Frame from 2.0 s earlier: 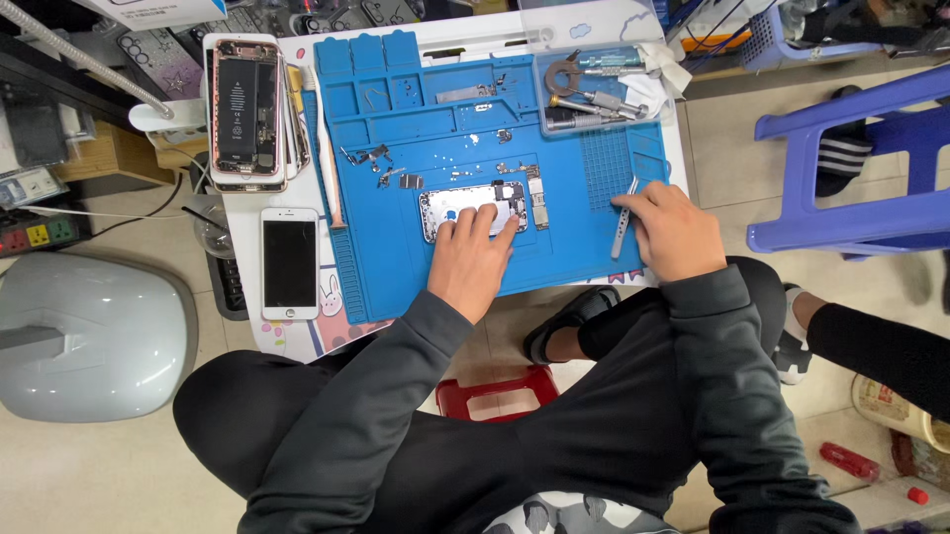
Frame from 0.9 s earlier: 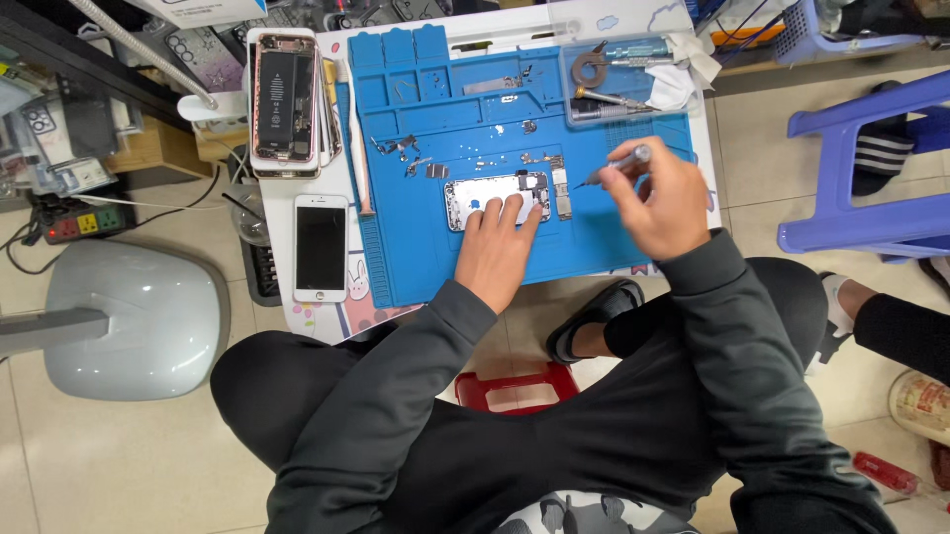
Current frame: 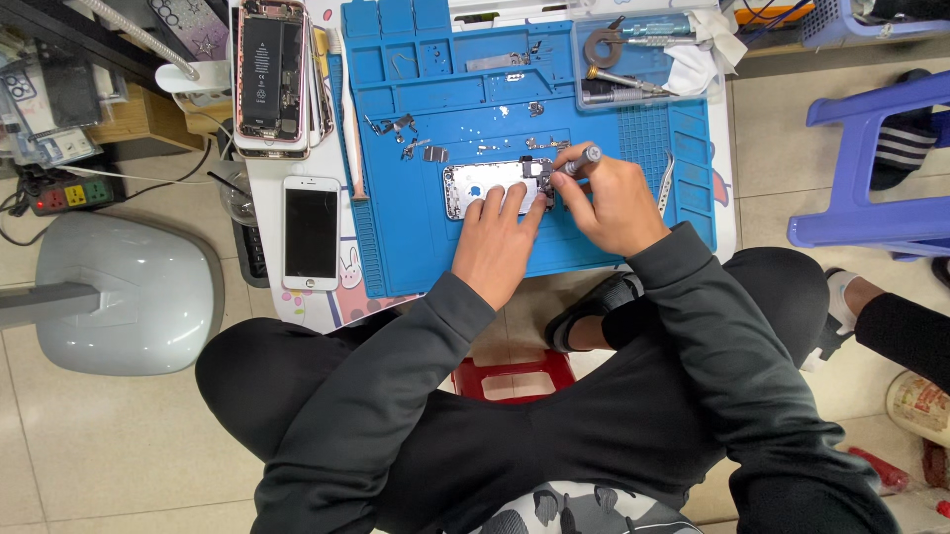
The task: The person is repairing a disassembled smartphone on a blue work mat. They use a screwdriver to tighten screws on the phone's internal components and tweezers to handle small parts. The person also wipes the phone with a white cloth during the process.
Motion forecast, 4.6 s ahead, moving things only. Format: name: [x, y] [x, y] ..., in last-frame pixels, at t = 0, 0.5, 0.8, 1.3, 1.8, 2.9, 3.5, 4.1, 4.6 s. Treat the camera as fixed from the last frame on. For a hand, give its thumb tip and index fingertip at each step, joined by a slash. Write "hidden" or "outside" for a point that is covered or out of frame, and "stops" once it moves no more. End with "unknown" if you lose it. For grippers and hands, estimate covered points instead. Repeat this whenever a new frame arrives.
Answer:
right hand: [560, 173]/[559, 166] [555, 176]/[556, 166] [554, 179]/[553, 169] [540, 175]/[540, 148] [536, 163]/[537, 154] [547, 173]/[550, 156] [546, 174]/[553, 157] stops

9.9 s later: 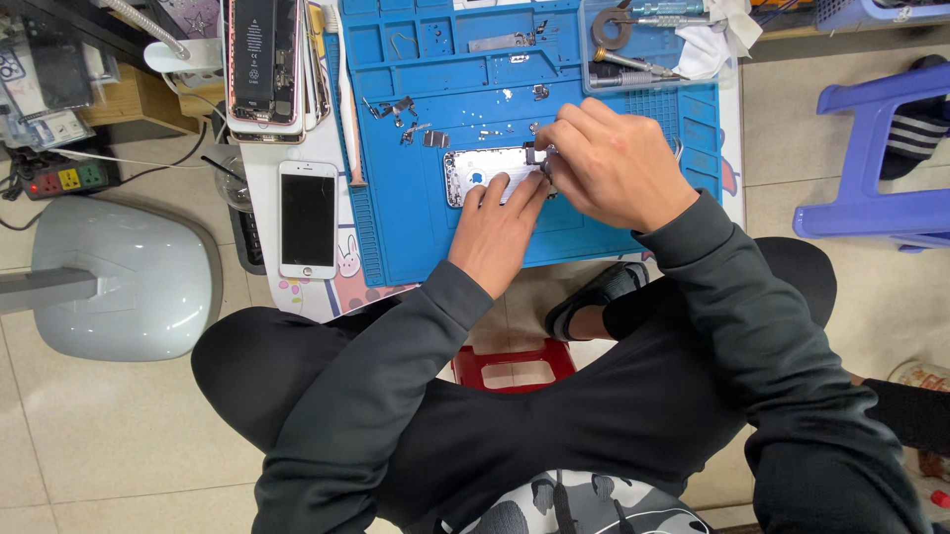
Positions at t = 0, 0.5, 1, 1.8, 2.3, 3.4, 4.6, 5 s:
silver precision screwdriver: [548, 157] [544, 156] hidden hidden [631, 150] [687, 30] [656, 54] [656, 54]
metal tweezers: [678, 153] [678, 153] [678, 153] [678, 153] [678, 153] [678, 153] [669, 197] [645, 218]
left hand: [537, 216]/[547, 185] [534, 218]/[546, 179] [532, 216]/[544, 178] [533, 223]/[541, 184] [536, 223]/[537, 186] [537, 225]/[547, 184] [438, 184]/[436, 184] [464, 205]/[459, 201]
right hand: [549, 151]/[552, 147] [549, 139]/[545, 134] [551, 143]/[544, 129] [545, 141]/[539, 130] [647, 142]/[639, 137] [705, 35]/[702, 26] [669, 174]/[675, 154] [656, 168]/[663, 177]

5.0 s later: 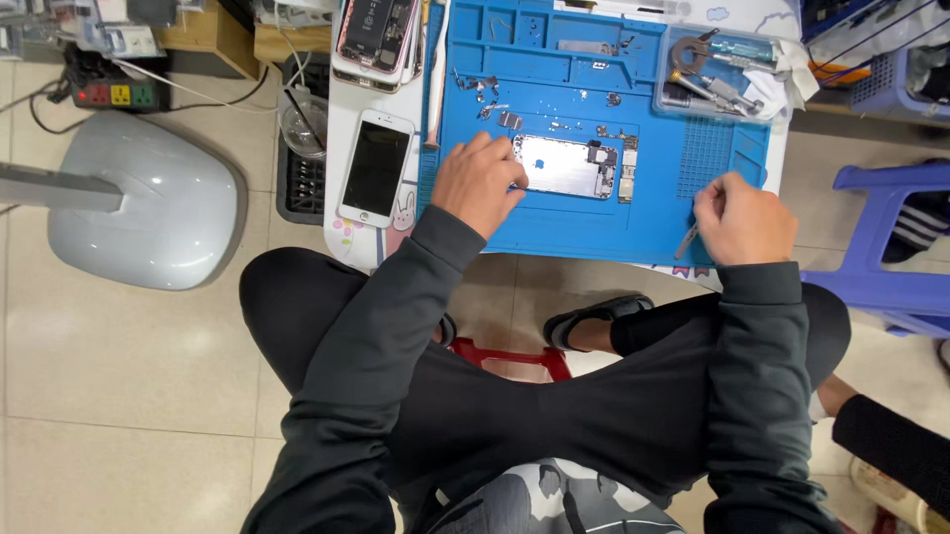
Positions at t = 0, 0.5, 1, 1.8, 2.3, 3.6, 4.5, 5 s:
metal tweezers: [690, 236] [674, 197] [725, 158] [602, 222] [568, 212] [627, 199] [685, 189] [713, 193]
left hand: [523, 191]/[521, 186] [518, 192]/[510, 214] [518, 200]/[510, 209] [510, 210]/[512, 198] [512, 201]/[514, 183] [512, 205]/[516, 195] [587, 197]/[588, 199] [598, 188]/[599, 182]
right hand: [704, 195]/[709, 205] [706, 175]/[683, 175] [712, 163]/[699, 147] [565, 221]/[560, 219] [554, 215]/[549, 209] [589, 200]/[585, 195] [624, 202]/[618, 195] [645, 190]/[658, 184]

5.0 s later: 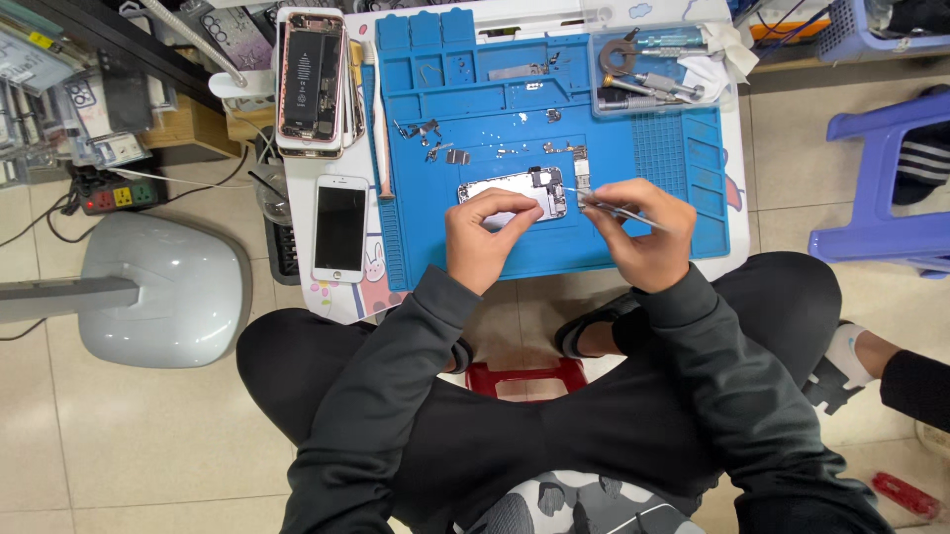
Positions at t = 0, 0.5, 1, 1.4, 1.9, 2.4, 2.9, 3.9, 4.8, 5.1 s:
metal tweezers: [615, 209] [595, 229] [587, 233] [577, 233] [575, 214] [590, 205] [594, 200] [583, 188] [578, 193] [575, 194]
right hand: [583, 203]/[592, 196] [568, 217]/[566, 223] [565, 220]/[560, 228] [564, 221]/[559, 229] [572, 211]/[570, 211] [588, 212]/[581, 207] [582, 212]/[574, 210] stops

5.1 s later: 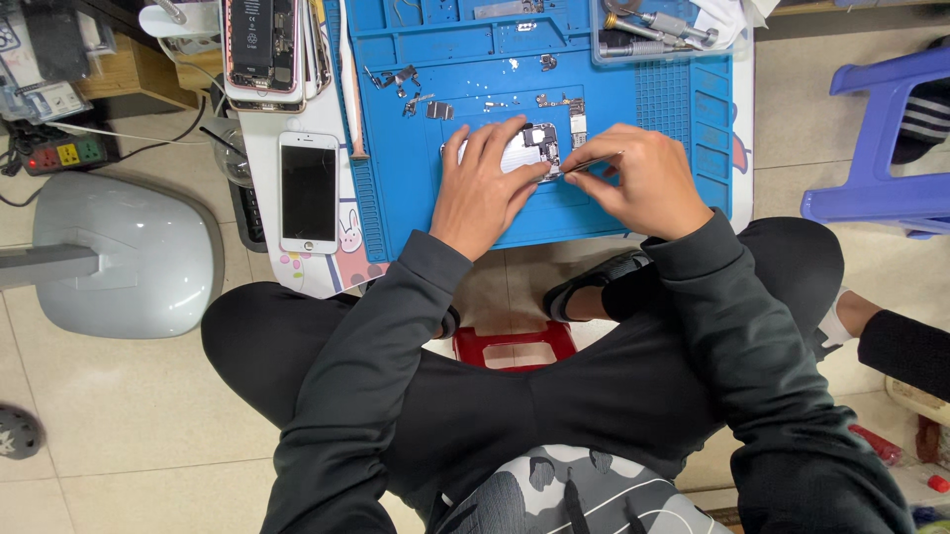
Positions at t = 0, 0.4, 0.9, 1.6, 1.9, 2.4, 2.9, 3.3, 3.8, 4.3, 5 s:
silver precision screwdriver: [672, 25] [672, 25] [672, 25] [674, 29] [708, 49] [592, 170] [584, 155] [580, 159] [575, 161] [571, 165] hidden
metal tweezers: [586, 165] [581, 165] [641, 168] [657, 144] stops
right hand: [575, 170]/[570, 167] [574, 171]/[570, 165] [663, 178]/[654, 146] [674, 30]/[683, 15] [685, 50]/[694, 40] [580, 176]/[589, 166] [564, 161]/[571, 155] [561, 166]/[564, 159] [560, 167]/[561, 160] [554, 169]/[557, 159] [549, 147]/[551, 152]

